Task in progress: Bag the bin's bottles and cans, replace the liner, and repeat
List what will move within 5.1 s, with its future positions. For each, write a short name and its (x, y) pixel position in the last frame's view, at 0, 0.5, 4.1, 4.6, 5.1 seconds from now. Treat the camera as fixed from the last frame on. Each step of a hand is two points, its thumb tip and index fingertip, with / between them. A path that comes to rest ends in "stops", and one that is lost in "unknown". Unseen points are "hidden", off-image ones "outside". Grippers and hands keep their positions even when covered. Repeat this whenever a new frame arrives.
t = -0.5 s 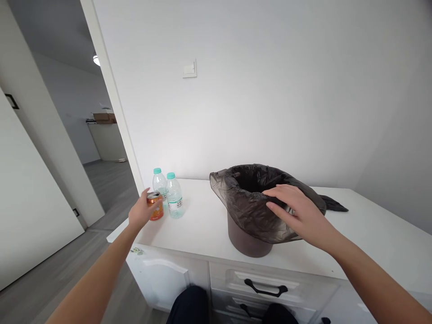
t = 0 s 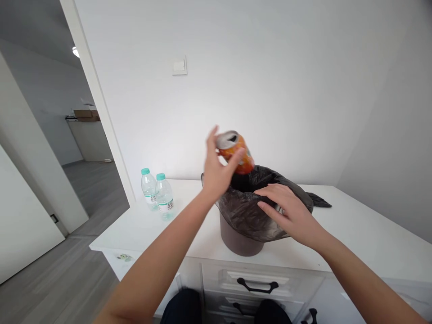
translucent black trash bag: (251, 205) (251, 205) (259, 175) (258, 169) (257, 162)
left hand: (239, 148)/(214, 121) (181, 164)/(172, 154) (196, 165)/(202, 158) (196, 159)/(200, 160) (195, 137)/(204, 134)
right hand: (262, 204)/(253, 198) (261, 206)/(253, 202) (322, 163)/(317, 155) (342, 153)/(348, 149) (327, 136)/(331, 141)

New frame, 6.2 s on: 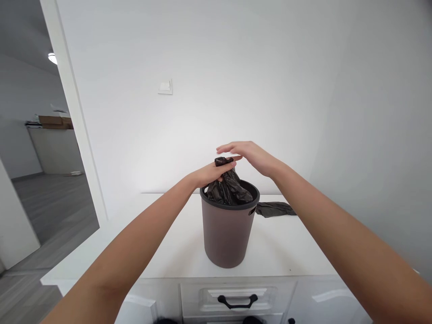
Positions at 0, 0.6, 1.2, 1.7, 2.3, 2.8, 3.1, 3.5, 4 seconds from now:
translucent black trash bag: (228, 183) (227, 184) (227, 189) (231, 191) (234, 190) (229, 186) (230, 185) (231, 186) (235, 187)
left hand: (239, 165)/(239, 166) (233, 157)/(237, 169) (237, 158)/(238, 171) (234, 165)/(232, 157) (231, 169)/(232, 165) (220, 163)/(223, 169) (213, 171)/(213, 178) (215, 169)/(214, 181) (225, 158)/(231, 167)
right hand: (228, 154)/(219, 158) (234, 168)/(242, 167) (227, 178)/(228, 178) (230, 170)/(227, 173) (231, 174)/(230, 176) (242, 166)/(245, 170) (252, 173)/(255, 178) (254, 170)/(259, 173) (249, 149)/(250, 159)

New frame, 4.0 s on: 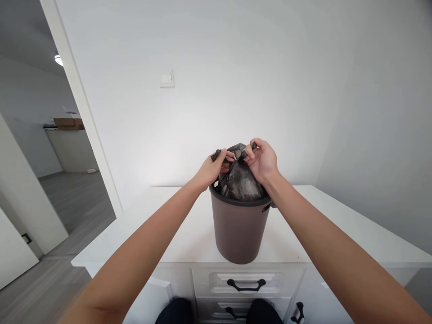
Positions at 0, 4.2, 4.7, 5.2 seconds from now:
translucent black trash bag: (239, 176) (353, 216) stops
spare black trash bag: (275, 200) (275, 200) (290, 187) (291, 227)
right hand: (252, 137)/(254, 148) (299, 208)/(295, 203) (271, 200)/(267, 200) (309, 248)/(302, 243)

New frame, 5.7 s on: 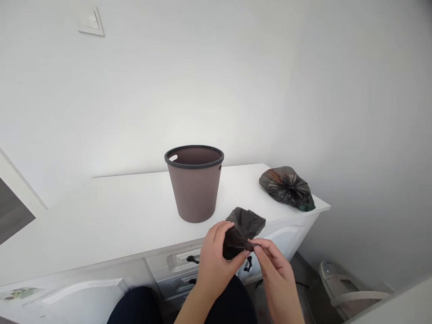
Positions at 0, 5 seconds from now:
spare black trash bag: (243, 230) (195, 156)
left hand: (242, 252)/(236, 227) (173, 135)/(175, 131)
right hand: (258, 246)/(252, 243) (172, 181)/(171, 188)

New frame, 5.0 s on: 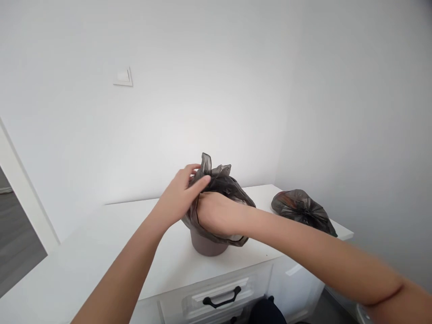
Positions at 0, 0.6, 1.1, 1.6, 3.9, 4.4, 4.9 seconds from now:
translucent black trash bag: (303, 212) (303, 212) (303, 212) (303, 212) (303, 212) (314, 200) (297, 255)
spare black trash bag: (221, 191) (209, 184) (203, 175) (209, 184) (249, 186) stops
mauve plastic waste bin: (209, 238) (209, 238) (209, 238) (209, 238) (218, 231) (242, 208) (246, 213)
left hand: (205, 175)/(202, 168) (194, 171)/(198, 174) unknown
right hand: (199, 214)/(198, 222) (216, 175)/(213, 173) (239, 178)/(237, 176) (224, 172)/(224, 174) unknown

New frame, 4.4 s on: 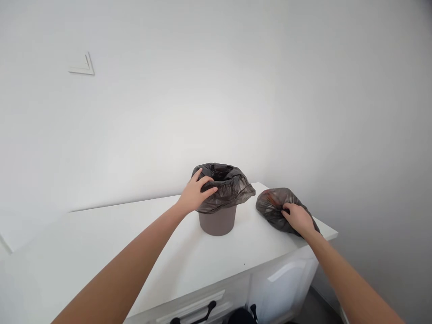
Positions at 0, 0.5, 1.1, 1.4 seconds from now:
translucent black trash bag: (283, 211) (246, 302) (137, 315) (130, 291)
left hand: (216, 187)/(215, 182) (241, 296)/(240, 258) (124, 276)/(136, 258) (116, 263)/(125, 254)
right hand: (283, 211)/(283, 210) (253, 250)/(251, 246) (156, 258)/(157, 242) (165, 234)/(163, 235)

